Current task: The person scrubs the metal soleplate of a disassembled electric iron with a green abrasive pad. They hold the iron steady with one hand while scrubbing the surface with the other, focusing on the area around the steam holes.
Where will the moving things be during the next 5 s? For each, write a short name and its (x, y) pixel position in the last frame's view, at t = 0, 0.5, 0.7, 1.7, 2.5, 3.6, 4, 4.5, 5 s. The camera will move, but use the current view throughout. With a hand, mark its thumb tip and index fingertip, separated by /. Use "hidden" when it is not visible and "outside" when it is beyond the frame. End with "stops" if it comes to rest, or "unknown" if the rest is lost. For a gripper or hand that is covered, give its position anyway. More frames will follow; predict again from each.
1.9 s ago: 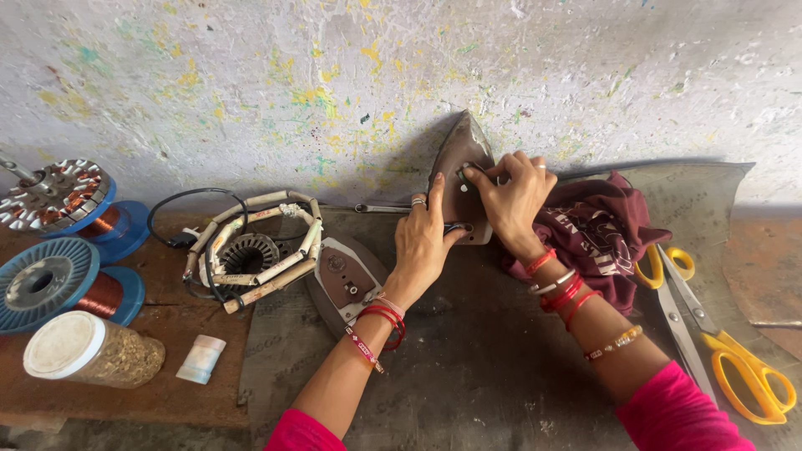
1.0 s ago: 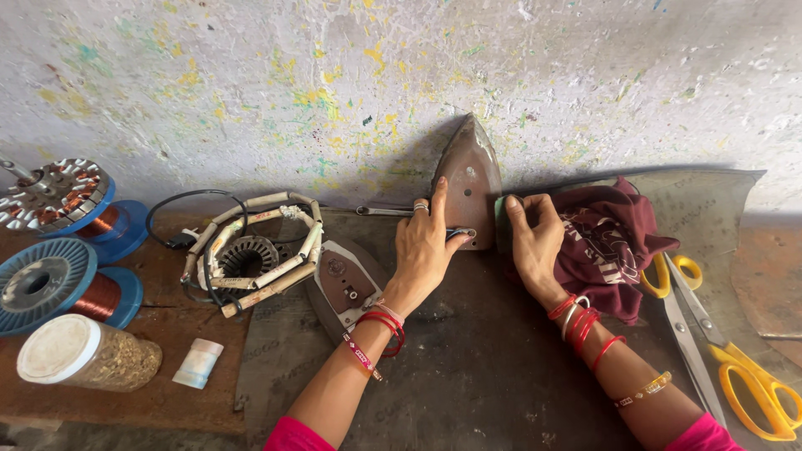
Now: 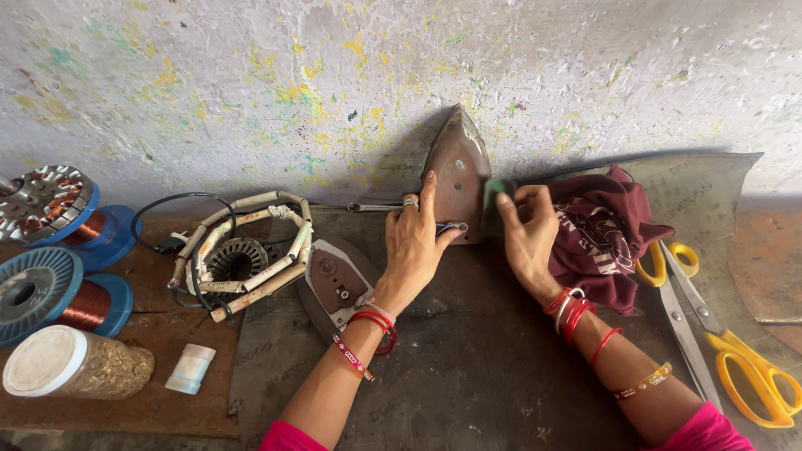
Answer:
green abrasive pad: (496, 203) (492, 211) (493, 214) (483, 223) (481, 230) (495, 206) (486, 213) (480, 227) (476, 224)
left hand: (459, 230)/(428, 172) (458, 230)/(427, 171) (457, 232)/(427, 174) (464, 245)/(426, 173) stops
right hand: (502, 194)/(516, 197) (484, 208)/(508, 189) (487, 214)/(506, 191) (479, 223)/(491, 206) (475, 239)/(485, 225) (486, 211)/(493, 204) (476, 225)/(492, 212) (484, 218)/(494, 207) (475, 224)/(493, 226)

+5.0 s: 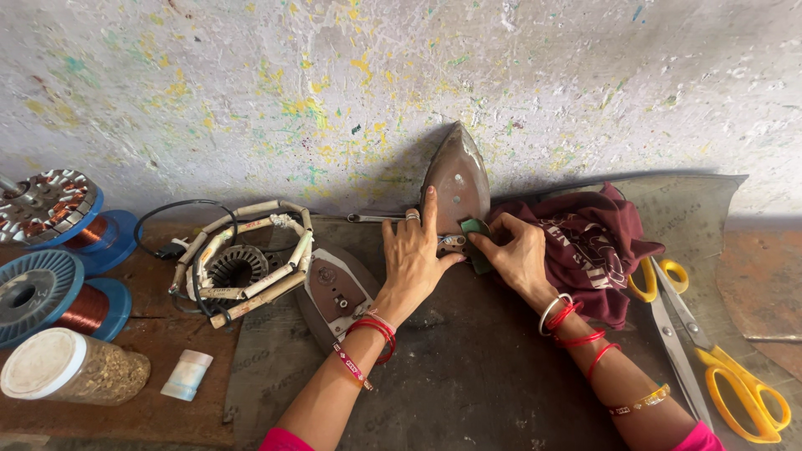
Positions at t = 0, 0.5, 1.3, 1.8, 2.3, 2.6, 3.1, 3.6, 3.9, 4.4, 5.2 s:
green abrasive pad: (475, 236) (478, 235) (477, 219) (475, 223) (482, 206) (474, 200) (468, 180) (469, 188) (470, 215) (473, 196) (470, 218)
right hand: (474, 235)/(491, 237) (474, 236)/(497, 242) (477, 227)/(499, 232) (473, 232)/(498, 237) (478, 213)/(502, 223) (471, 206)/(500, 213) (466, 188)/(494, 195) (466, 196)/(497, 202) (466, 225)/(494, 227) (467, 205)/(497, 210) (469, 227)/(496, 226)

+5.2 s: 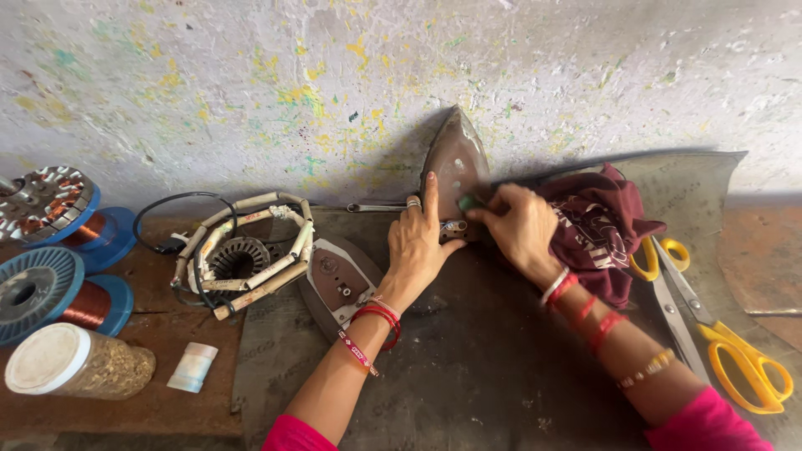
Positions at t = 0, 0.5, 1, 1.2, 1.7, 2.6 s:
green abrasive pad: (470, 204) (470, 200) (464, 202) (458, 169) (459, 184) (451, 195)
right hand: (470, 213)/(497, 211) (468, 209)/(494, 208) (461, 214)/(489, 212) (461, 179)/(486, 176) (466, 191)/(489, 187) (454, 207)/(473, 200)

